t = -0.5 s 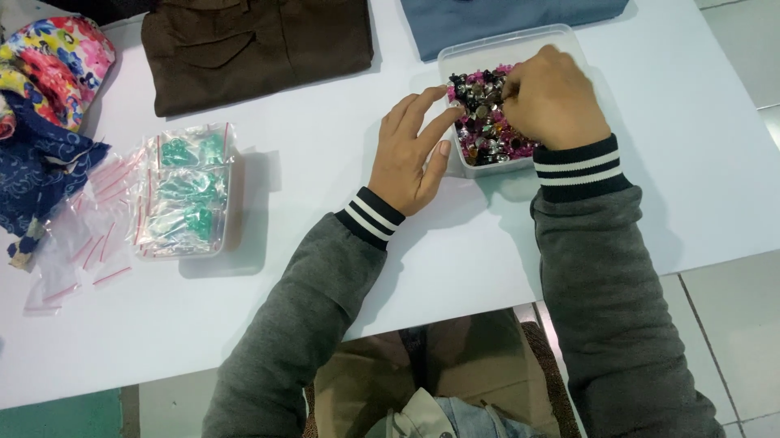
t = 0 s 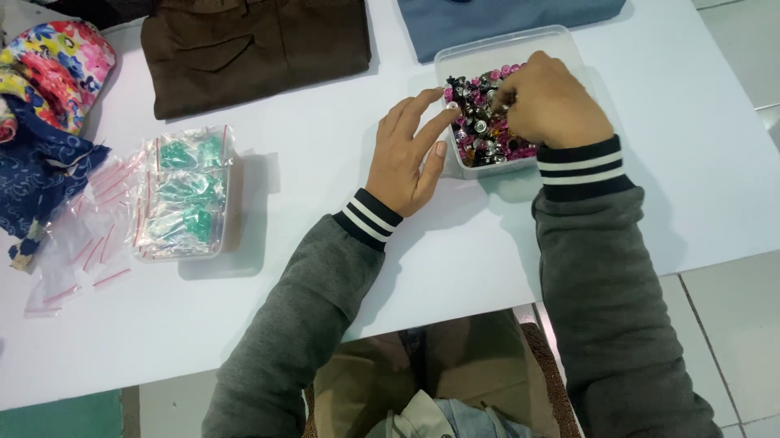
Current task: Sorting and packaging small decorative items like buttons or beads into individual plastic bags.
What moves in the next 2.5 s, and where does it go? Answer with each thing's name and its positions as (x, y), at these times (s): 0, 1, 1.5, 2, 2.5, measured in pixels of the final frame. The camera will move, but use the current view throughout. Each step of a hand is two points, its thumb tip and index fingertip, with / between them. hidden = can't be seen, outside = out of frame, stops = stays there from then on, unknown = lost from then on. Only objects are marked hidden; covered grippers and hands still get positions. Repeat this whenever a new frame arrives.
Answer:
left hand: (439, 142)/(457, 111) (477, 121)/(470, 136) (461, 107)/(476, 112) (456, 113)/(464, 121) (478, 85)/(494, 64)
right hand: (526, 114)/(495, 115) (529, 110)/(508, 122) (517, 79)/(514, 84) (514, 99)/(497, 83) (500, 67)/(534, 86)

